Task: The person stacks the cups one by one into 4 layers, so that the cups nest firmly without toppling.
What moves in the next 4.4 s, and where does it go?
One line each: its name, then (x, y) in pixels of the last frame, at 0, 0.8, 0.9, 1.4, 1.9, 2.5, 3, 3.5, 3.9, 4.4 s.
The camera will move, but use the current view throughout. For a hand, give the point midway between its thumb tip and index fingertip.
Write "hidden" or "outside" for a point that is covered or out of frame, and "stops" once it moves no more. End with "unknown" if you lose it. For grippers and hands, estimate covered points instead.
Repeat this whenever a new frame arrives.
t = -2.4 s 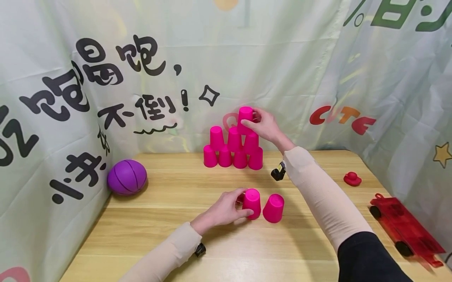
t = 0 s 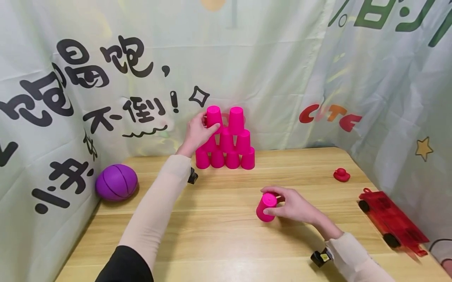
pink plastic cup: (267, 207) (267, 207) (267, 207) (267, 207) (267, 207) (266, 205) (257, 167) (243, 119) (236, 102) (229, 96)
left hand: (217, 118) (218, 118) (218, 117) (200, 119) (201, 145) stops
right hand: (267, 202) (268, 205) (268, 205) (268, 206) (269, 206) (268, 205) (257, 167) (242, 115) (239, 97) (232, 89)

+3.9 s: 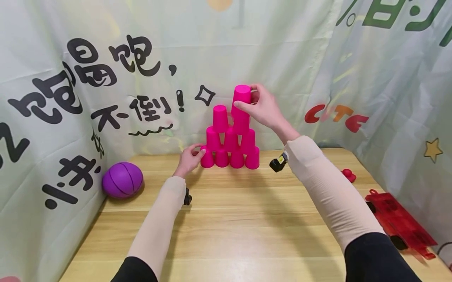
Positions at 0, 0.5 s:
pink plastic cup: (242, 102) (235, 95)
right hand: (245, 96) (238, 89)

